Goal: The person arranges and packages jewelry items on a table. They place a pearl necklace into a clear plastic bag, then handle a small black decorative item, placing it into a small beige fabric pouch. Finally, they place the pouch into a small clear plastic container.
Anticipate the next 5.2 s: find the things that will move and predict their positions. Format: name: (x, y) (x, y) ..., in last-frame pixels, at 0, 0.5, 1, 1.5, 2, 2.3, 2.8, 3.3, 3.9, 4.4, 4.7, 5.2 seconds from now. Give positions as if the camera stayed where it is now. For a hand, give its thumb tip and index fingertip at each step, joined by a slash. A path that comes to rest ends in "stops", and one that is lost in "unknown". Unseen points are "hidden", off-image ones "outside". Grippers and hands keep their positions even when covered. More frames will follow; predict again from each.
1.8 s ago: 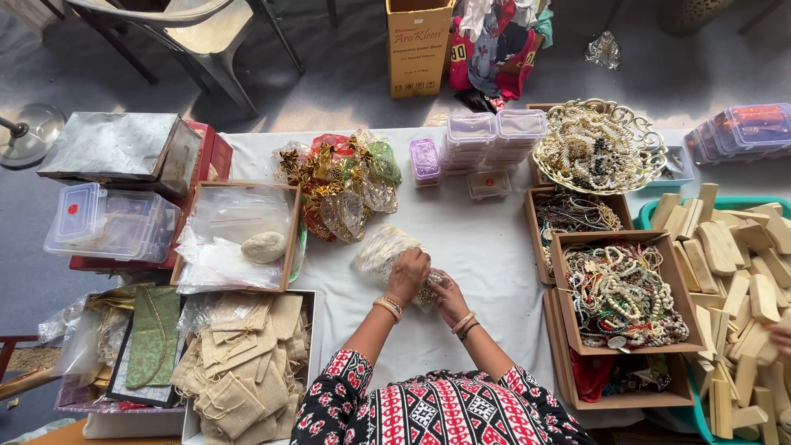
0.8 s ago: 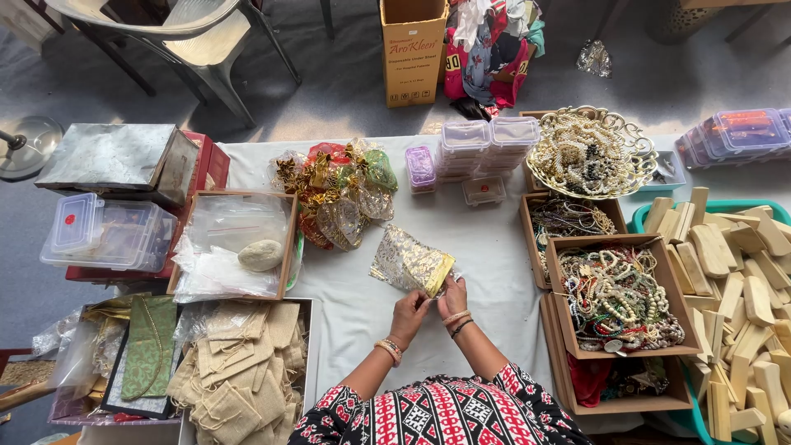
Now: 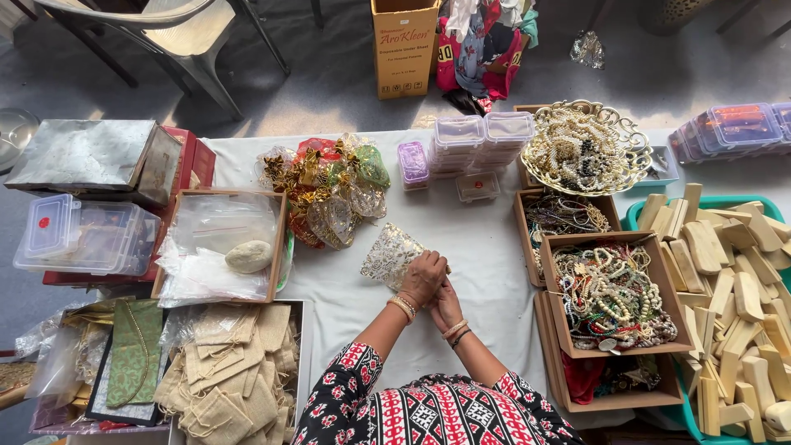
gold and silver drawstring pouch: (395, 257) (411, 254) (399, 258) (403, 256) (404, 258) (408, 258) (409, 259) (409, 260) (392, 260) (346, 247) (333, 237) (339, 240)
left hand: (441, 265)/(438, 264) (419, 293)/(402, 284) (417, 297)/(410, 295) (414, 297)/(408, 295) (406, 303)/(398, 295) (400, 303)/(403, 302) (361, 302)/(362, 301) (402, 294)/(390, 298) (374, 271)/(367, 263) (343, 246)/(338, 233) (314, 231)/(315, 217) (325, 235)/(322, 210)
right hand: (434, 281)/(431, 274) (437, 274)/(434, 263) (419, 266)/(413, 260) (420, 262)/(415, 255) (448, 267)/(451, 258) (448, 260)/(445, 259) (490, 251)/(486, 259) (482, 273)/(477, 284) (475, 278)/(479, 285) stops

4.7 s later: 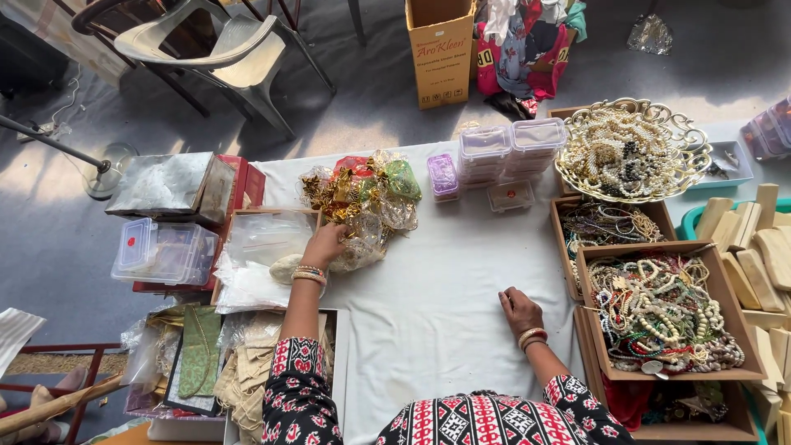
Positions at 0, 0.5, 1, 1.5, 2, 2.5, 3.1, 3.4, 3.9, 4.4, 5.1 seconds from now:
left hand: (343, 244)/(344, 232) (349, 250)/(345, 227) (423, 331)/(410, 303) stops
right hand: (501, 292)/(507, 297) (504, 291)/(509, 298) (495, 292)/(501, 297) (521, 258)/(520, 260) (609, 223)/(629, 215) (619, 232)/(612, 205) (638, 221)/(627, 200) (568, 231)/(557, 228) (569, 246)/(565, 225) (604, 215)/(595, 207) (615, 199)/(607, 197)

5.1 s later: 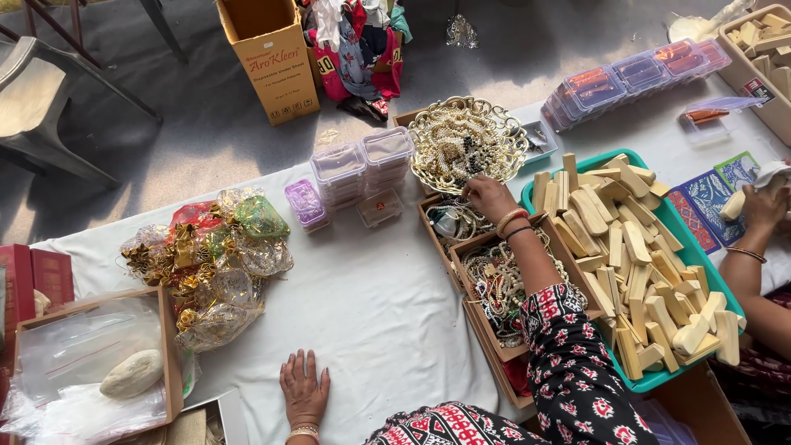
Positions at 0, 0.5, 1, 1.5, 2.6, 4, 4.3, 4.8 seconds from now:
small clear packet with white contents: (442, 222) (441, 219) (473, 197) (460, 207) (437, 247) stops
right hand: (475, 194)/(468, 194) (450, 215)/(448, 212) (481, 180)/(474, 182) (479, 195)/(469, 192) (452, 250)/(449, 245) (457, 244)/(457, 228) (451, 226)/(463, 225) (445, 210)/(451, 206)

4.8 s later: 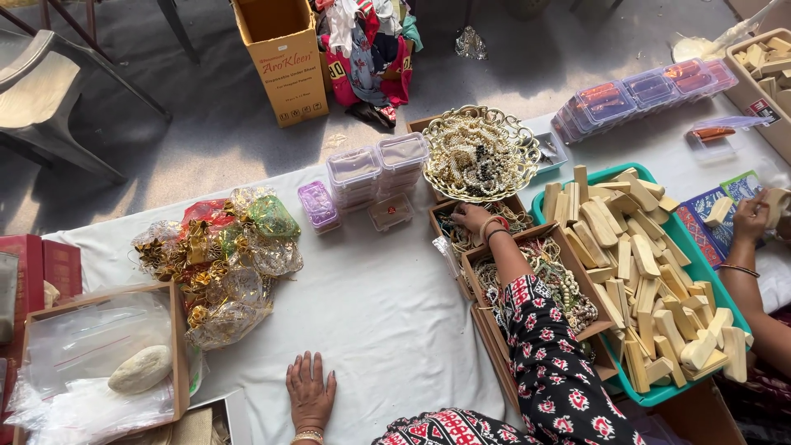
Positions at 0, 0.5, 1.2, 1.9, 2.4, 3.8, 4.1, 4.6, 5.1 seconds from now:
black cord necklace with metal pendant: hidden hidden hidden hidden (484, 206) (364, 280) (368, 291) (363, 291) (360, 288)
right hand: (453, 217)/(459, 213) (462, 214)/(460, 213) (486, 198)/(490, 201) (463, 232)/(471, 220) (487, 208)/(491, 206) (389, 296)/(372, 275) (385, 317)/(377, 295) (374, 305)/(369, 281) (365, 313)/(350, 280)

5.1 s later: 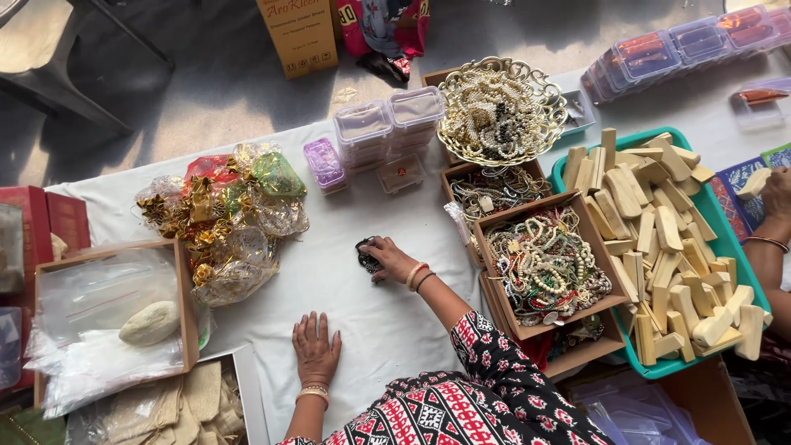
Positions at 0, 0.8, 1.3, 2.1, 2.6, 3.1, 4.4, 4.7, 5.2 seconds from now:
thin dark beaded necklace: hidden hidden hidden hidden hidden hidden (550, 143) (556, 136) (516, 165)
right hand: (373, 279)/(359, 246) (366, 273)/(361, 255) (381, 236)/(379, 233) (369, 254)/(362, 252) (479, 175)/(476, 179) (513, 198)/(522, 187) (561, 138)/(565, 114) (568, 126)/(574, 103) (522, 154)/(517, 142)

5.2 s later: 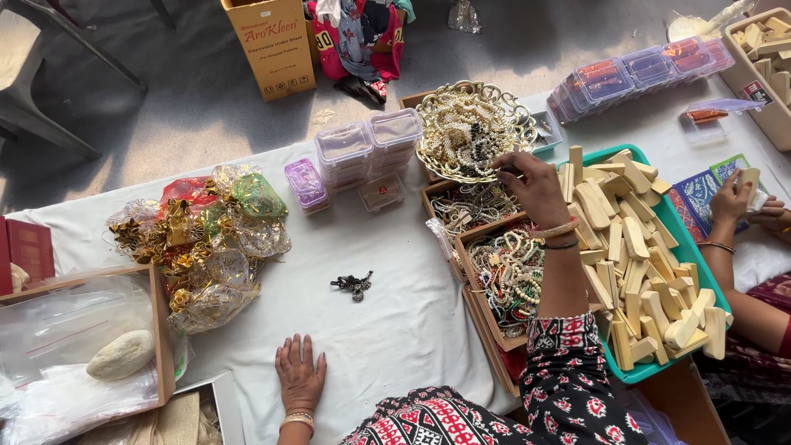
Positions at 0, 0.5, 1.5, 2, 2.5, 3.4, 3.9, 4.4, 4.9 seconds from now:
thin dark beaded necklace: (492, 185) (474, 204) hidden hidden hidden hidden hidden hidden hidden
empty clear zip bag: hidden hidden hidden hidden hidden (71, 319) (293, 313) (333, 309) (323, 309)
left hand: (322, 356)/(307, 335) (324, 356)/(308, 336) (323, 348)/(307, 329) (250, 371)/(249, 367) (85, 349)/(77, 346) (59, 314)/(52, 319) (274, 316)/(283, 303) (326, 293)/(316, 291) (345, 304)/(337, 307)
right hand: (497, 176)/(492, 164) (482, 202)/(476, 195) (398, 340)/(404, 330) (398, 332)/(403, 325) (400, 333)/(405, 327) (400, 335)/(407, 330) (372, 307)/(364, 303) (347, 299)/(350, 286) (361, 285)/(362, 260)

